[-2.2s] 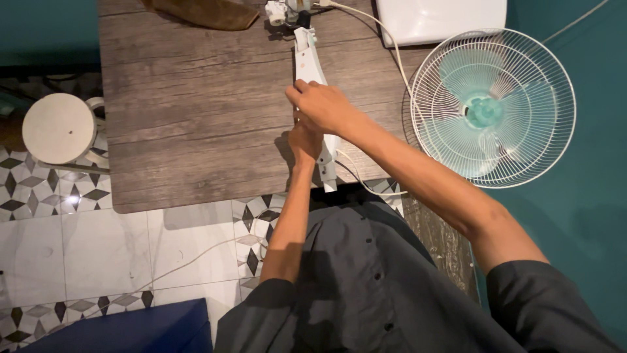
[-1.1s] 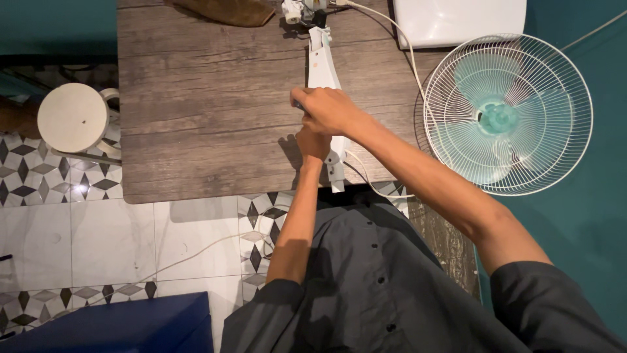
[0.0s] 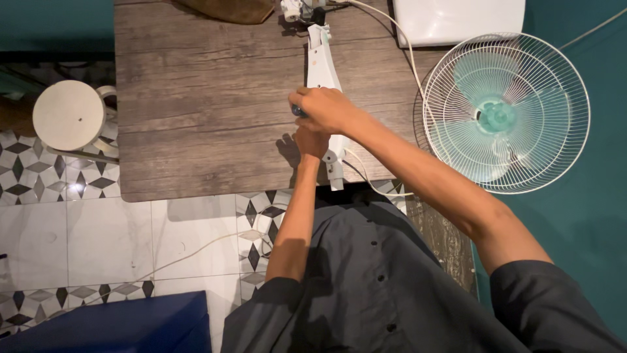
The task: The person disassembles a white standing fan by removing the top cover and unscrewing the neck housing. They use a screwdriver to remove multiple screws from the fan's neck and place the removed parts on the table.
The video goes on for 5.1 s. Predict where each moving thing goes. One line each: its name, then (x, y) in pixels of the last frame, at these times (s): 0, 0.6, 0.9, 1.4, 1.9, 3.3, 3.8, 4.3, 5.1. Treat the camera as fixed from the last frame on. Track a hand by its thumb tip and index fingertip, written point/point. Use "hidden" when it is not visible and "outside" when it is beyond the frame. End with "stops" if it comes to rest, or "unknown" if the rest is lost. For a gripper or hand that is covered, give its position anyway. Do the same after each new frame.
white fan neck housing with attached motor and cord: (323, 80) (323, 79) (324, 79) (326, 79) (323, 80) (321, 79) (323, 78) (320, 99) (322, 106)
green-handled screwdriver: (298, 110) (297, 105) (301, 106) (301, 107) (302, 106) (302, 101) (304, 98) (353, 75) (350, 130)
left hand: (328, 123)/(321, 119) (328, 122)/(314, 118) (333, 125)/(324, 126) (330, 124)/(324, 123) (324, 124)/(321, 125) (329, 122)/(316, 117) (330, 122)/(322, 119) (339, 133)/(321, 110) (334, 131)/(296, 120)
right hand: (299, 123)/(298, 105) (301, 118)/(298, 99) (306, 118)/(298, 101) (305, 119)/(301, 102) (306, 120)/(299, 99) (308, 114)/(302, 96) (310, 110)/(302, 92) (354, 69)/(352, 50) (337, 127)/(340, 128)

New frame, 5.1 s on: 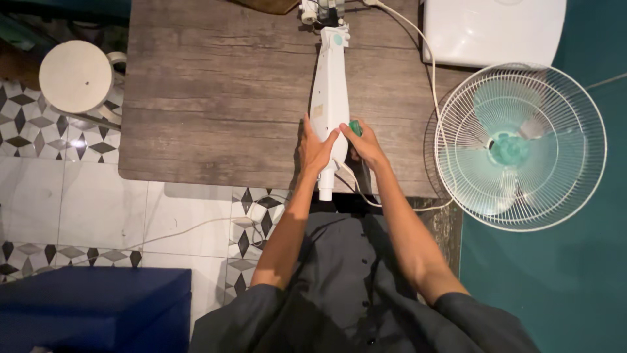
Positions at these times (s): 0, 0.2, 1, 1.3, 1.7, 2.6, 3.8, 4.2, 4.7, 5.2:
white fan neck housing with attached motor and cord: (330, 102) (328, 100) (338, 99) (349, 98) (363, 99) (378, 97) (378, 94) (376, 96) stops
green-handled screwdriver: (356, 130) (355, 129) (372, 138) (390, 146) (433, 114) (429, 123) (411, 114) (405, 120) hidden hidden
left hand: (338, 130)/(302, 112) (336, 129)/(301, 111) (353, 137)/(312, 112) (368, 137)/(326, 110) (383, 140)/(351, 111) (393, 138)/(369, 111) (396, 136)/(369, 111) stops
right hand: (342, 125)/(346, 127) (344, 125)/(342, 125) (360, 130)/(358, 135) (388, 130)/(386, 132) (449, 104)/(441, 105) (432, 122)/(436, 116) (408, 115)/(414, 105) (405, 120)/(416, 115) (404, 121)/(409, 117) (396, 125)/(401, 118)

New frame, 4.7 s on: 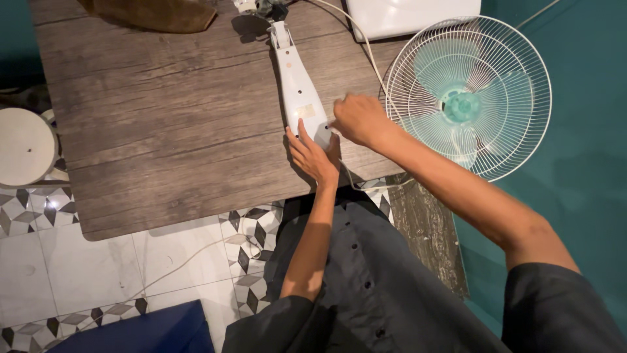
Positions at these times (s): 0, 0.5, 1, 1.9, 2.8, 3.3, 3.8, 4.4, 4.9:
green-handled screwdriver: hidden hidden hidden (336, 125) (337, 125) (335, 121) (338, 121) (348, 114) (332, 112)
left hand: (336, 134)/(299, 120) (336, 133)/(297, 121) (335, 134)/(298, 121) (334, 135)/(300, 121) (334, 135)/(300, 121) (334, 136)/(299, 121) (336, 136)/(299, 121) (339, 133)/(290, 126) (345, 130)/(285, 131)
right hand: (337, 122)/(342, 115) (332, 127)/(336, 117) (343, 122)/(346, 120) (341, 128)/(341, 109) (342, 129)/(339, 110) (343, 125)/(340, 109) (351, 118)/(344, 114) (351, 123)/(344, 100) (327, 119)/(334, 101)

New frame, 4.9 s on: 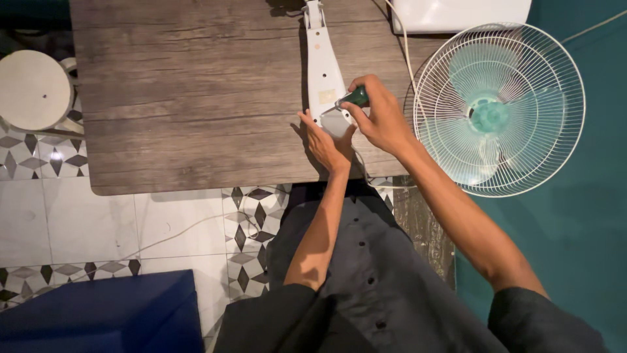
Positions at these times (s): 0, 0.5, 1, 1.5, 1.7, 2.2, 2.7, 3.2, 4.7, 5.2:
white fan neck housing with attached motor and cord: (325, 85) (321, 85) (316, 87) (318, 88) (317, 87) (307, 76) (302, 88) (304, 89) (292, 93) (285, 91)
green-handled screwdriver: (349, 99) (326, 107) hidden hidden hidden (280, 113) (304, 120) (304, 131) (317, 129) (287, 124)
left hand: (357, 123)/(297, 112) (335, 117)/(294, 115) (326, 122)/(297, 118) (330, 137)/(321, 130) (330, 142)/(322, 136) (322, 139)/(320, 143) (308, 148)/(272, 137) (314, 145)/(277, 105) (269, 142)/(263, 89) (266, 142)/(258, 90)
right hand: (343, 106)/(353, 89) (322, 115)/(331, 97) (287, 122)/(290, 106) (277, 122)/(264, 106) (274, 121)/(261, 106) (281, 122)/(274, 103) (307, 126)/(311, 113) (306, 139)/(306, 129) (317, 136)/(325, 128) (290, 130)/(295, 121)

